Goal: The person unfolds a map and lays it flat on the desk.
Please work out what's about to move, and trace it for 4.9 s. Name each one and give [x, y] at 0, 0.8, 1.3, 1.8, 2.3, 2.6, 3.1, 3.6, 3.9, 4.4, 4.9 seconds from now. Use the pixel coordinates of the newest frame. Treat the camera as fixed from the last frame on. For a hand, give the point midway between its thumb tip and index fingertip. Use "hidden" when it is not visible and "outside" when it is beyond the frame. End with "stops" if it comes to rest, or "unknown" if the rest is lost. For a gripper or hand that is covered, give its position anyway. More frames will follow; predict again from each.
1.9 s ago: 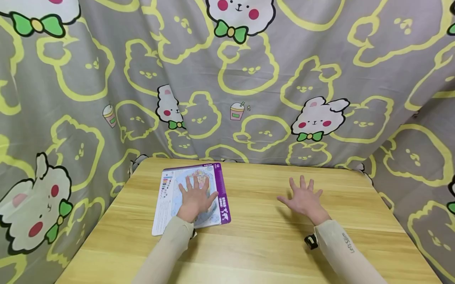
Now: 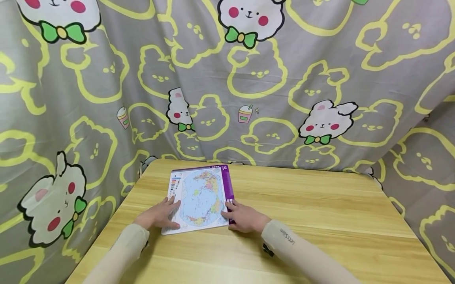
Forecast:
folded world map with purple border: [200, 198] [207, 198] [213, 198] [219, 200] [229, 200] [234, 200] [242, 201] [249, 202] [252, 202] stops
left hand: [179, 216] [186, 219] [193, 219] [200, 220] [209, 221] [214, 221] [222, 222] [232, 226] [237, 228] [242, 230] [247, 231]
right hand: [223, 223] [231, 224] [238, 224] [246, 225] [255, 227] [260, 227] [269, 226] [278, 221] [283, 218] [285, 213] [286, 210]

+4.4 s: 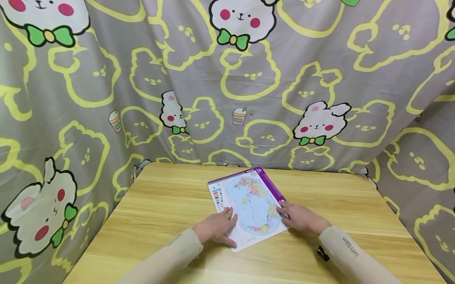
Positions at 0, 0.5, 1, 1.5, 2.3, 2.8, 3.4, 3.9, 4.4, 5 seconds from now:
left hand: [237, 233] [243, 235] [243, 234] [229, 213] [223, 205] [223, 207] [222, 209] [220, 213] stops
right hand: [281, 216] [282, 212] [282, 211] [277, 222] [270, 244] [274, 241] [278, 237] [280, 234] [278, 233] [276, 234]

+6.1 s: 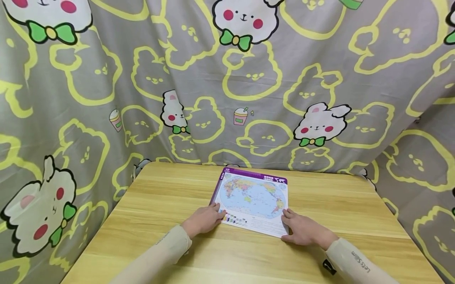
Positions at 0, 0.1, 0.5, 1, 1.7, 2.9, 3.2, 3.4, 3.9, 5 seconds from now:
left hand: [223, 219] [224, 220] [225, 222] [228, 225] [232, 230] [227, 207] [223, 199] [221, 197] [219, 201] [221, 208]
right hand: [282, 229] [283, 229] [283, 227] [285, 223] [288, 219] [282, 223] [276, 231] [275, 235] [275, 236] [279, 230]

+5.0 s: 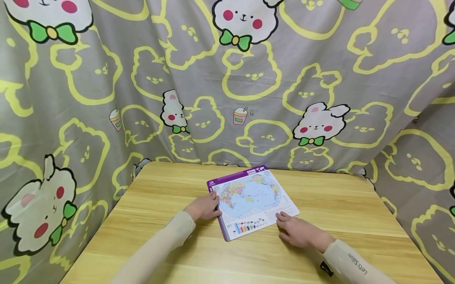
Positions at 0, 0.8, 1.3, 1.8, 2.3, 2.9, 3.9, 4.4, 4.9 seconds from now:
left hand: [220, 207] [221, 213] [223, 217] [224, 219] [226, 221] [227, 226] [231, 229] [225, 215] [224, 211]
right hand: [279, 229] [282, 227] [283, 225] [283, 227] [284, 226] [284, 218] [286, 213] [281, 226] [274, 239]

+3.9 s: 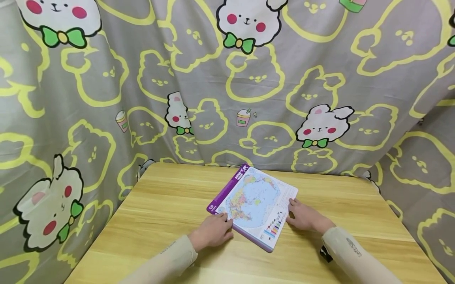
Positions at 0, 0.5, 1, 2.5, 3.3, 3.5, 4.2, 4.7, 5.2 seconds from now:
left hand: [233, 230] [228, 216] [227, 212] [225, 218] [224, 221] stops
right hand: [289, 215] [284, 228] [276, 241] [277, 241] [278, 234] [278, 233] [278, 228] [278, 226] unknown

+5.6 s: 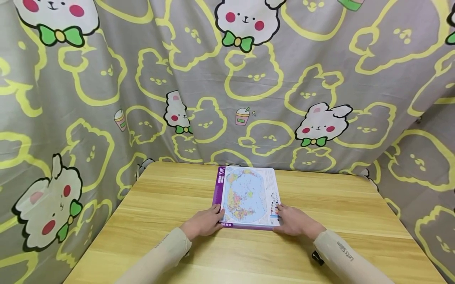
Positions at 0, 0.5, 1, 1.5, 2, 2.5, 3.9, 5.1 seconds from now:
folded world map with purple border: [247, 196] [246, 197] [249, 197] [249, 196] [248, 196] [249, 194] [261, 187] [266, 187]
right hand: [276, 222] [273, 222] [249, 222] [232, 221] [229, 221] [231, 217] [259, 199] [290, 201]

